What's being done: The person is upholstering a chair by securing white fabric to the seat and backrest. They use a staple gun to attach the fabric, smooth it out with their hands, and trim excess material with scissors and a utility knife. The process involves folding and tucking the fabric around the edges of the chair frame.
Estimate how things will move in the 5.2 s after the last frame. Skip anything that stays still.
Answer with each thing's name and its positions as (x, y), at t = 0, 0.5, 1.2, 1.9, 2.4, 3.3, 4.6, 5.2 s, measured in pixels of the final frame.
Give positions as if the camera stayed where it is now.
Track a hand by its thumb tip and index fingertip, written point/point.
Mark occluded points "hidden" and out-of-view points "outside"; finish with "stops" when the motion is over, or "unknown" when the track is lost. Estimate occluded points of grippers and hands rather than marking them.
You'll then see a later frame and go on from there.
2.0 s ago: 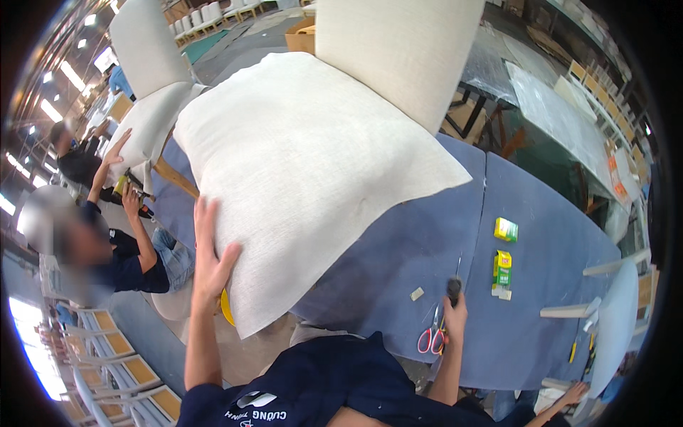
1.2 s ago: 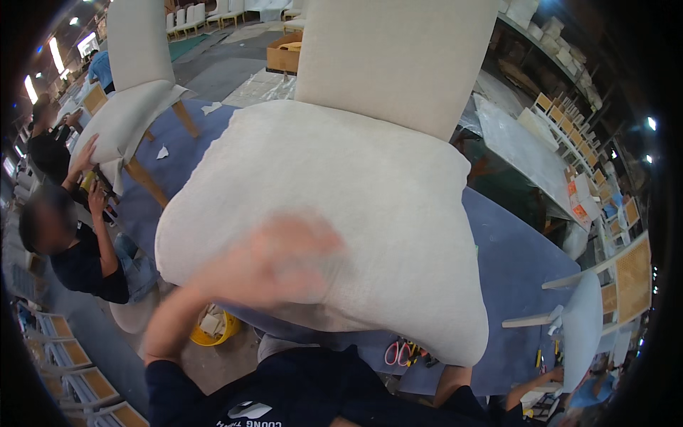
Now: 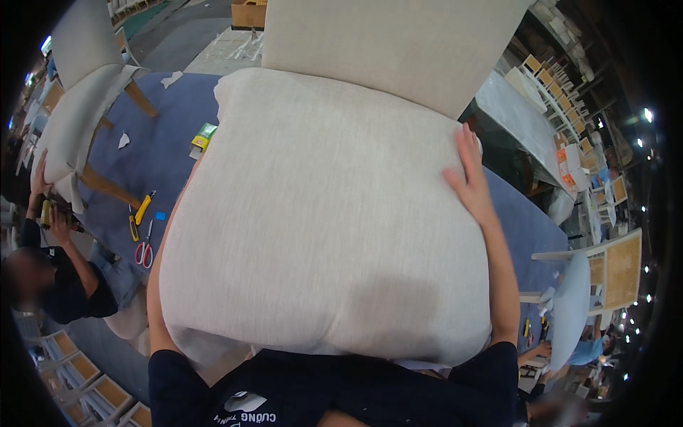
wooden chair with white fabric upholstery: (336, 181) (330, 180) (338, 260) (341, 136) (385, 179) (383, 166) (401, 186) (401, 186)
yellow and black staple gun: (444, 402) (444, 402) (444, 402) (444, 402) (444, 402) (444, 402) (449, 314) (416, 365)
right hand: (467, 154)/(468, 127) (425, 149)/(431, 118) (363, 379)/(366, 368) (488, 218)/(498, 208) (356, 277)/(353, 256) (352, 248)/(342, 246) (441, 300)/(450, 307) (331, 295)/(351, 283)

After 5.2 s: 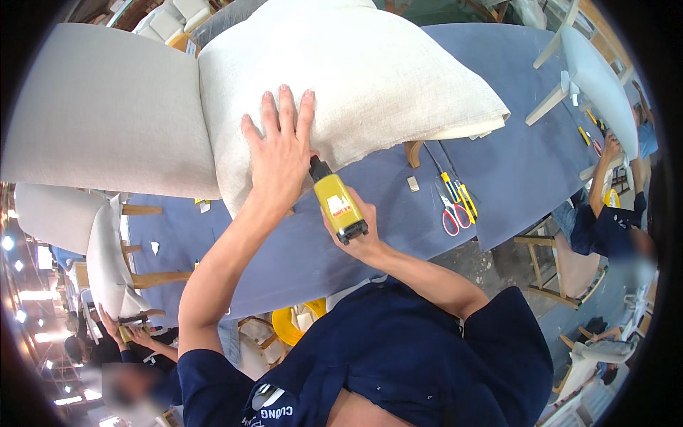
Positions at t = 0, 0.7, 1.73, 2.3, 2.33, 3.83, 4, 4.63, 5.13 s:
wooden chair with white fabric upholstery: (309, 91) (309, 91) (278, 111) (296, 144) (296, 150) (327, 150) (327, 150) (302, 187) (293, 183)
yellow and black staple gun: (338, 203) (333, 194) (487, 173) stops
left hand: (307, 148)/(307, 95) (304, 156)/(308, 97) (256, 200)/(248, 199) (296, 287)/(277, 272) (296, 288)/(277, 273) (234, 378)/(230, 365) (192, 340)/(170, 327) (238, 267)/(175, 288) (293, 283)/(280, 279)
right hand: (324, 215)/(331, 192) (327, 205)/(331, 190) (428, 130)/(436, 111) (440, 153)/(443, 148) (441, 158)/(444, 154) (437, 179)/(437, 176) (436, 176)/(437, 175) (402, 243)/(401, 238) (364, 250)/(365, 247)

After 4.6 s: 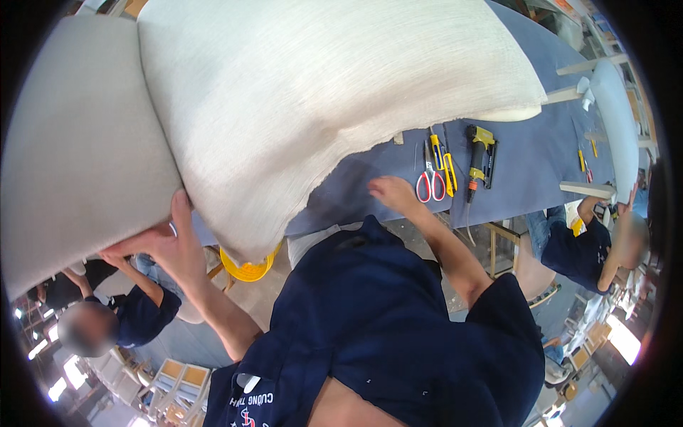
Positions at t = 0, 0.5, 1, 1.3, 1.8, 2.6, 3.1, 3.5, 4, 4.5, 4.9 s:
wooden chair with white fabric upholstery: (277, 96) (264, 100) (275, 92) (278, 115) stops
yellow utility knife: (450, 174) (450, 174) (450, 174) (450, 175) (454, 153) (360, 197) (375, 193) (368, 192) (361, 196) (337, 204) (275, 233)
round cushioned wooden stool: hidden hidden hidden hidden hidden (345, 302) (342, 309) (333, 308) (321, 316) (309, 334) (291, 362)
left hand: (179, 195)/(105, 221) (245, 214)/(232, 207) (272, 212)/(264, 207) (271, 217)/(265, 213) (296, 286)/(295, 283) (316, 306)/(305, 307) (323, 305)/(309, 301) (317, 298)/(306, 290) (317, 295)/(301, 286) (250, 229)/(224, 221) (299, 252)/(289, 259)
right hand: (372, 193)/(371, 188) (329, 191)/(330, 188) (420, 200)/(425, 202) (448, 164)/(453, 161) (446, 146)/(450, 145) (351, 179)/(360, 188) (368, 166)/(376, 187) (370, 172)/(374, 190) (366, 175)/(365, 188) (335, 199)/(332, 187) (308, 224)/(297, 206)

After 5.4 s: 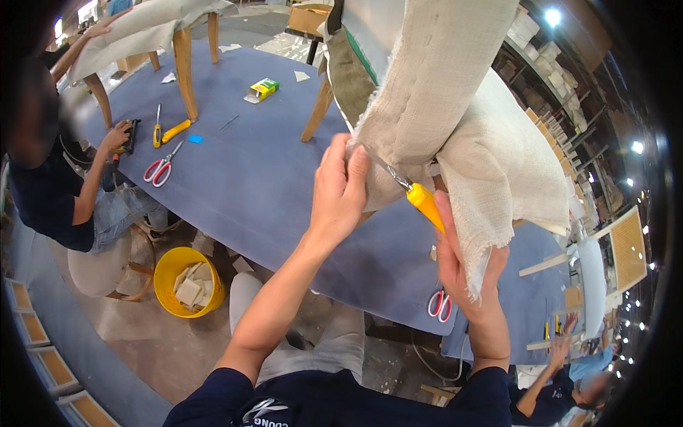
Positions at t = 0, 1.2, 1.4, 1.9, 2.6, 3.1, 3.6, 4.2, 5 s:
yellow utility knife: (423, 203) (416, 181) (418, 176) (439, 182) hidden hidden hidden hidden (402, 261)
white fabric scrap: (376, 187) (378, 190) (375, 188) (376, 196) (375, 197) (383, 196) (390, 195) (326, 250) hidden
left hand: (359, 146)/(355, 152) (361, 184)/(346, 198) (358, 185)/(340, 202) (359, 207)/(339, 228) (349, 210)/(335, 227) (365, 214)/(361, 219) (368, 214)/(367, 212) (273, 253)/(290, 245) (260, 225)/(275, 217)
right hand: (435, 218)/(430, 188) (465, 217)/(429, 179) (467, 216)/(437, 177) (477, 201)/(452, 177) (495, 219)/(495, 205) (462, 220)/(473, 206) (473, 208)/(485, 200) (494, 207)/(500, 198) (406, 273)/(411, 260)

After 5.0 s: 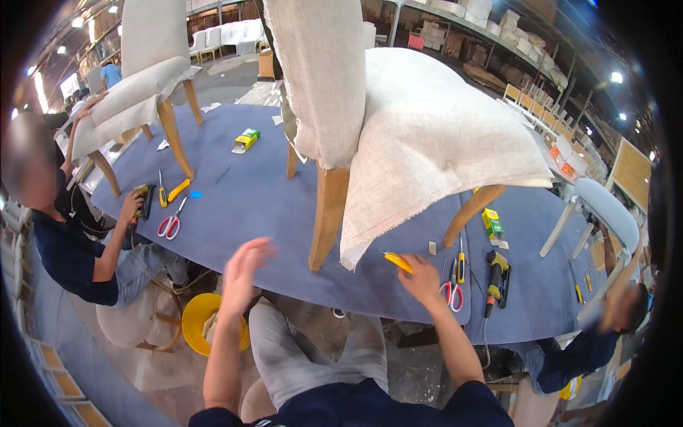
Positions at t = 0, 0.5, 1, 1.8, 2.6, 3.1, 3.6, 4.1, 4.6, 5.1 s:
left hand: (250, 249)/(264, 242) (348, 206)/(365, 235) (349, 228)/(356, 238) (425, 227)/(425, 234) (418, 153)/(427, 151) (424, 149)/(440, 144) (421, 146)/(428, 140) (422, 146)/(428, 142) (428, 148)/(433, 141) (422, 133)/(423, 131)
right hand: (403, 270)/(405, 257) (388, 270)/(393, 259) (393, 267)/(402, 253) (469, 126)/(480, 115) (439, 210)/(451, 196) (418, 196)/(435, 178) (433, 171)/(451, 160) (423, 163)/(434, 154) (423, 156)/(438, 146) (427, 143)/(428, 141)

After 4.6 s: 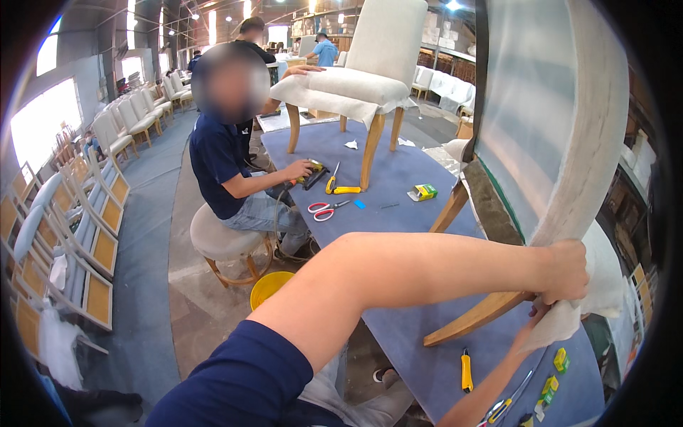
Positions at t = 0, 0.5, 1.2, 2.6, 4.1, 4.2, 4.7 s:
red and white handled scissors: (495, 412) (495, 412) hidden hidden (467, 383) (470, 388) hidden
left hand: (557, 293)/(563, 289) (560, 278)/(561, 277) (564, 288)/(566, 289) (561, 287)/(567, 282) (562, 282)/(564, 278) (565, 282)/(564, 280) (571, 280)/(571, 280)
right hand: (548, 298)/(562, 296) (558, 288)/(560, 287) (555, 296)/(563, 294) (477, 421)/(479, 424) (469, 376)/(466, 375) (471, 381)/(468, 377) (404, 281)/(394, 292)

